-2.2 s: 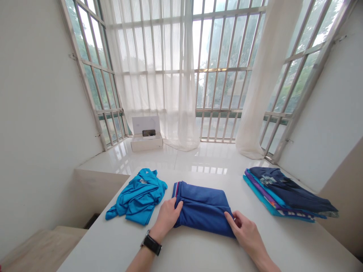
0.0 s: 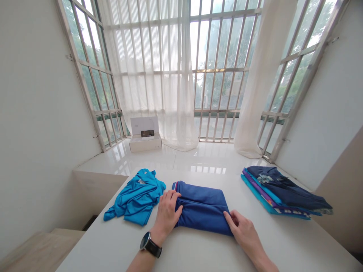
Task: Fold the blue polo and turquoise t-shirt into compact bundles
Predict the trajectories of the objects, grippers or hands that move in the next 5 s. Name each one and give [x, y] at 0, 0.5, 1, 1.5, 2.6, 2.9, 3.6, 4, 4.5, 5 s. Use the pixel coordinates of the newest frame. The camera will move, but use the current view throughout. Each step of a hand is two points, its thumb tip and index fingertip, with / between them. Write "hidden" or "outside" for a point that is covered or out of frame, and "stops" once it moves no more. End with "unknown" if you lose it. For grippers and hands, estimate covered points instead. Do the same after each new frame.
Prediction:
dark blue polo shirt: [201, 208] [201, 207] [206, 220] [204, 219] [203, 241] [211, 244] [206, 213] stops
left hand: [178, 205]/[182, 197] [181, 202]/[182, 203] [184, 213]/[184, 215] [207, 216]/[205, 201] [216, 261]/[216, 232] [207, 255]/[212, 229] [190, 217]/[193, 204] [186, 205]/[182, 199] [184, 208]/[184, 197] [189, 208]/[190, 202]
right hand: [224, 212]/[232, 225] [225, 212]/[232, 224] [236, 228]/[242, 241] [210, 217]/[210, 202] outside/[214, 258] [225, 238]/[216, 235] [218, 208]/[222, 213] [218, 213]/[219, 210] [217, 216]/[217, 210] [215, 215]/[217, 211]

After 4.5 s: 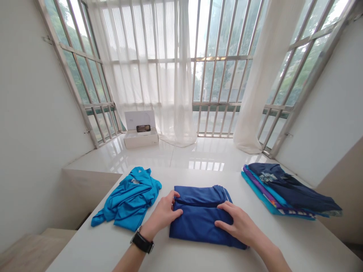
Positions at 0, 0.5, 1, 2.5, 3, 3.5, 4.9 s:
left hand: [180, 211]/[180, 199] [185, 211]/[187, 204] [183, 226]/[196, 226] [182, 206]/[182, 205] [180, 206]/[179, 205] [180, 208]/[180, 208] [207, 218]/[205, 200]
right hand: [216, 219]/[216, 212] [214, 219]/[216, 213] [213, 225]/[209, 205] [221, 208]/[222, 211] [221, 208]/[226, 215] [221, 208]/[228, 215] [221, 208]/[213, 200]

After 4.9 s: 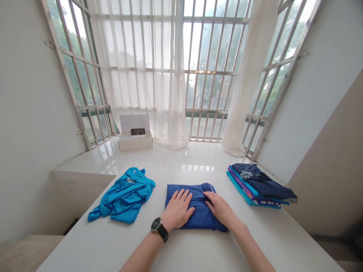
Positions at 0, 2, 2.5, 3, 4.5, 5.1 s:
dark blue polo shirt: [196, 206] [177, 243] [177, 245] [223, 238] hidden [255, 177]
left hand: [196, 209]/[195, 194] [159, 227]/[171, 222] [162, 231]/[178, 226] [181, 224]/[195, 225] [172, 233]/[178, 228] [141, 198]/[140, 191]

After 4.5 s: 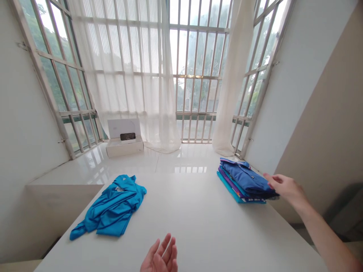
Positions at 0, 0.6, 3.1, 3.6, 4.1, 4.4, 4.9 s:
turquoise marathon t-shirt: [112, 206] [115, 203] [190, 206] [188, 206] [190, 209] [181, 224] [217, 268]
left hand: [163, 241]/[169, 235] [130, 208]/[130, 200] [166, 188]/[170, 189] [171, 196]/[171, 180] [158, 197]/[159, 201] [153, 224]/[160, 221] [86, 261]/[104, 243]

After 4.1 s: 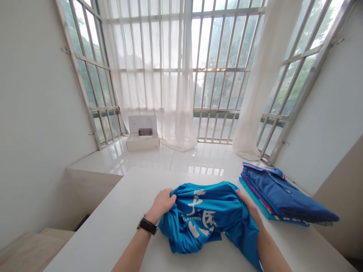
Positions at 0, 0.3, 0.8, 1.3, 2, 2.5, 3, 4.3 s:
turquoise marathon t-shirt: [208, 216] [198, 233] outside [223, 257] [200, 233] [192, 222] [193, 217] [187, 227]
left hand: [172, 197]/[174, 201] [167, 226]/[175, 223] [99, 265]/[119, 245] [121, 188]/[123, 189] [176, 212]/[172, 196] [175, 196]/[172, 185] [175, 196]/[172, 185] [152, 196]/[145, 185]
right hand: [233, 190]/[222, 191] [217, 222]/[209, 216] unknown

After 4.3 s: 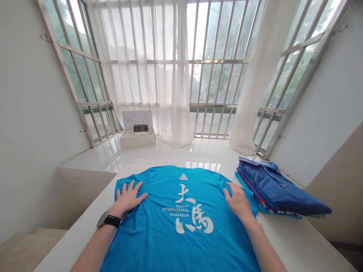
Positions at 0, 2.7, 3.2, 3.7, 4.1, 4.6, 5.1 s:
turquoise marathon t-shirt: [183, 223] hidden hidden [175, 266] [177, 245] [177, 224] [160, 219]

